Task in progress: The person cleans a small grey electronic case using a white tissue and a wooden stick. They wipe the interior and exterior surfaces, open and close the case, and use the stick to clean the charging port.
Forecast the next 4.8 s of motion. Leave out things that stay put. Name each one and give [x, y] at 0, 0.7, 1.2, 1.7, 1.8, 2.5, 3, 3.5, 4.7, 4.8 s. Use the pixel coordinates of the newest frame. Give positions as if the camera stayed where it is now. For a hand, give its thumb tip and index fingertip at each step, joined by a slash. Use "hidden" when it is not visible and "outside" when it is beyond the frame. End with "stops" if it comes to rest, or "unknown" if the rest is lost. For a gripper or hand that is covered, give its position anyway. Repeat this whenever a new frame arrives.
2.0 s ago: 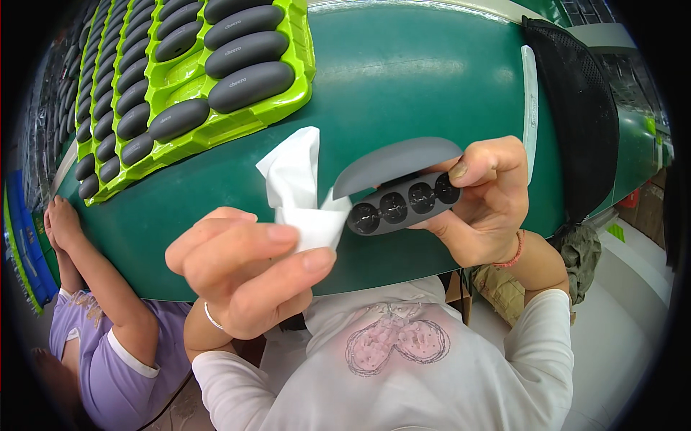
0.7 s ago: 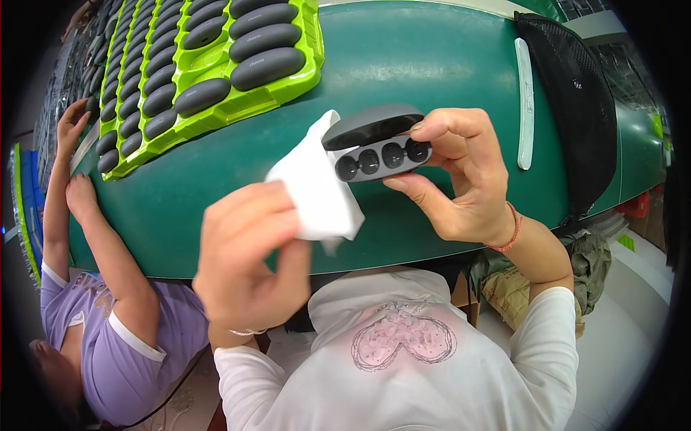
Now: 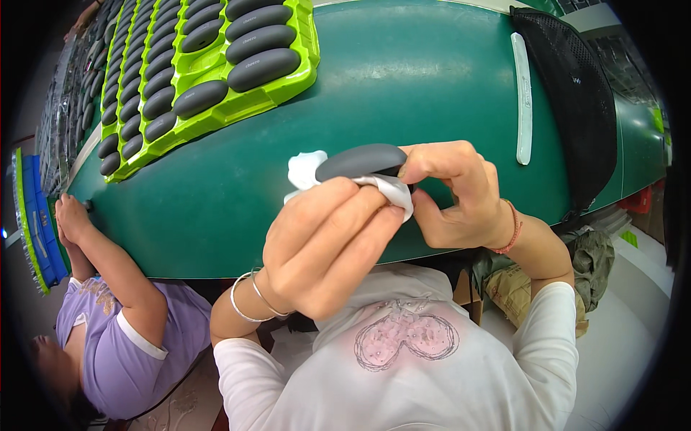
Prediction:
small grey earbud charging case: [365, 168] [377, 174] [391, 154] [386, 172] [387, 172] [384, 171] [382, 167] [390, 172] [389, 131] [389, 131]
white tissue: [340, 183] [348, 194] [358, 191] [306, 201] [309, 201] [311, 191] [311, 191] [311, 191] [309, 211] [308, 208]
left hand: [371, 222]/[382, 201] [359, 237]/[366, 216] [357, 207]/[385, 194] [281, 196]/[284, 183] [287, 185]/[288, 164] [328, 198]/[333, 155] [330, 184]/[326, 173] [338, 190]/[333, 172] [282, 177]/[281, 170] [277, 180]/[279, 169]
right hand: [410, 183]/[405, 163] [410, 196]/[425, 170] [422, 177]/[436, 148] [412, 197]/[442, 140] [412, 196]/[440, 135] [398, 190]/[424, 132] [398, 194]/[417, 115] [402, 189]/[415, 117] [405, 157]/[423, 85] [406, 158]/[424, 85]

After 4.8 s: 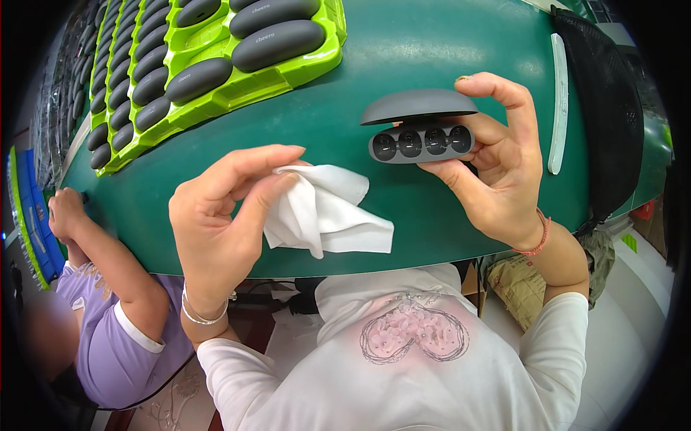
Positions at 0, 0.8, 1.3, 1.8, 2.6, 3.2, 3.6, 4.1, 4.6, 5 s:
small grey earbud charging case: [419, 126] [414, 146] [398, 181] [413, 167] [420, 160] [391, 160] [398, 187] [393, 177] [394, 180] [387, 178]
white tissue: [323, 210] [363, 181] [347, 166] [335, 189] [341, 193] [335, 210] [333, 191] stops
left hand: [287, 176]/[289, 163] [349, 204]/[380, 193] [364, 208]/[382, 202] [363, 228]/[372, 220] [338, 214]/[336, 225] [315, 167]/[302, 156] [317, 166]/[306, 153] [307, 182]/[325, 137] [362, 206]/[358, 158] [369, 208]/[364, 151]
right hand: [435, 157]/[465, 78] [426, 175]/[468, 99] [441, 179]/[441, 153] [422, 201]/[446, 99] [429, 179]/[454, 90] [416, 207]/[413, 103] [411, 203]/[409, 107] [410, 208]/[415, 105] [409, 207]/[403, 113] [414, 203]/[406, 112]

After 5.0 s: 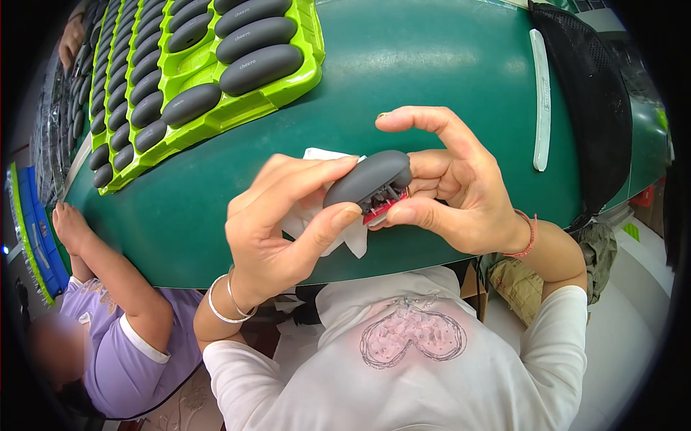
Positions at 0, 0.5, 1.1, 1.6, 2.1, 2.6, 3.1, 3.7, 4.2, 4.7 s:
small grey earbud charging case: [369, 187] [382, 201] [387, 210] [371, 221] [371, 220] [372, 217] [375, 219] [353, 197] [354, 195] [360, 200]
left hand: [355, 216]/[346, 164] [344, 219]/[340, 193] [335, 215]/[349, 202] [345, 218]/[346, 193] [374, 268]/[356, 209] [372, 258]/[357, 202] [373, 259]/[364, 208] [354, 236]/[323, 154] [350, 231]/[324, 146] [354, 237]/[332, 162]
right hand: [395, 210]/[384, 124] [407, 184]/[393, 140] [408, 196]/[389, 164] [403, 219]/[400, 219] [399, 226]/[402, 251] [405, 243]/[405, 242] [403, 241]/[404, 242] [383, 216]/[371, 187] [386, 227]/[378, 190] [385, 229]/[384, 201]

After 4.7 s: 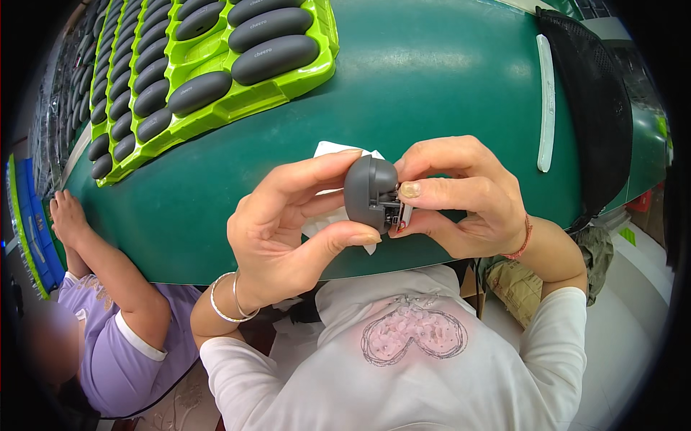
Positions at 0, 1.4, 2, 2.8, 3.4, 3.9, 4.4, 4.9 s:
small grey earbud charging case: [376, 195] [351, 179] [364, 182] [367, 182] [369, 185] [367, 187] [363, 180] [358, 184]
left hand: [367, 232]/[348, 155] [346, 217]/[323, 131] [356, 213]/[331, 135] [361, 200]/[343, 138] [368, 211]/[343, 143] [366, 219]/[339, 148] [361, 207]/[336, 139] [357, 218]/[331, 147]
right hand: [398, 225]/[403, 196] [383, 228]/[378, 164] [398, 218]/[389, 155] [420, 202]/[390, 152] [416, 202]/[397, 158] [410, 215]/[390, 159] [415, 209]/[387, 150] [409, 207]/[382, 155]

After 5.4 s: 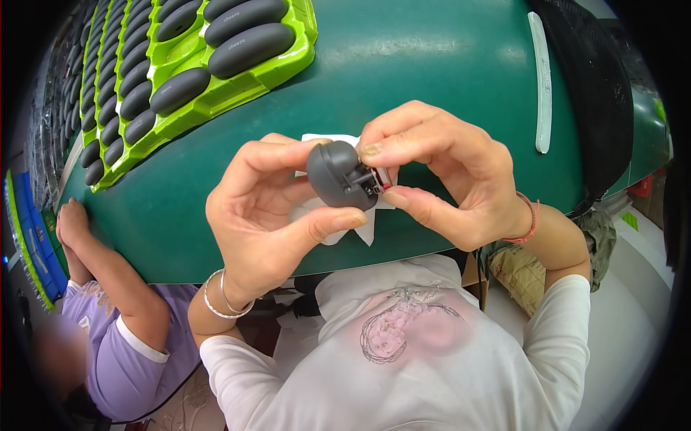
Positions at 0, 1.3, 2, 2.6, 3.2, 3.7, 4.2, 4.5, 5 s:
small grey earbud charging case: [345, 176] [348, 177] [355, 165] [392, 110] [366, 126] [387, 146] [390, 152] stops
left hand: [350, 218]/[319, 148] [353, 218]/[328, 157] [360, 202]/[337, 147] [395, 153]/[378, 90] [373, 172]/[350, 112] [386, 183]/[371, 115] [392, 189]/[379, 112] [393, 198]/[379, 121] [397, 200]/[378, 124]
right hand: [397, 196]/[372, 158] [391, 204]/[367, 153] [391, 189]/[370, 138] [418, 143]/[414, 86] [399, 159]/[393, 105] [412, 161]/[400, 109] [415, 182]/[414, 127] [416, 191]/[411, 133] [416, 191]/[411, 136]

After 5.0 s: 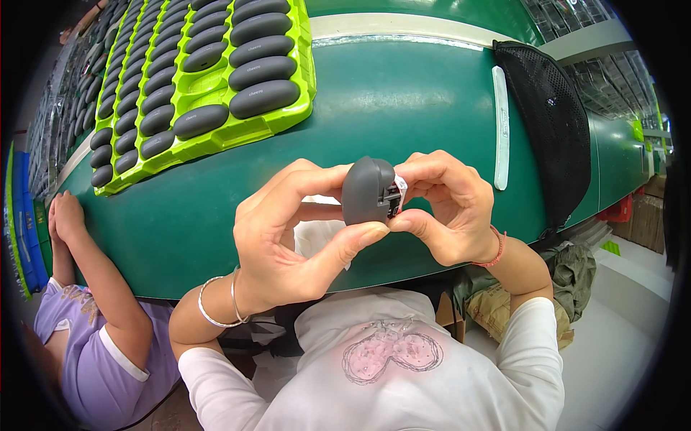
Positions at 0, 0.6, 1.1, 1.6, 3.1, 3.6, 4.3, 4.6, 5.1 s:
small grey earbud charging case: [371, 192] [372, 192] [375, 198] [372, 192] [392, 223] [372, 196] [343, 200] [344, 190] [355, 185]
left hand: [375, 227]/[364, 170] [372, 231]/[363, 172] [371, 229]/[368, 168] [374, 228]/[362, 161] [384, 248]/[395, 182] [368, 215]/[371, 174] [335, 220]/[334, 176] [337, 216]/[342, 164] [350, 202]/[354, 163]
right hand: [390, 222]/[387, 180] [390, 225]/[387, 182] [390, 219]/[391, 181] [387, 225]/[386, 181] [261, 2]/[252, 2] outside outside outside outside

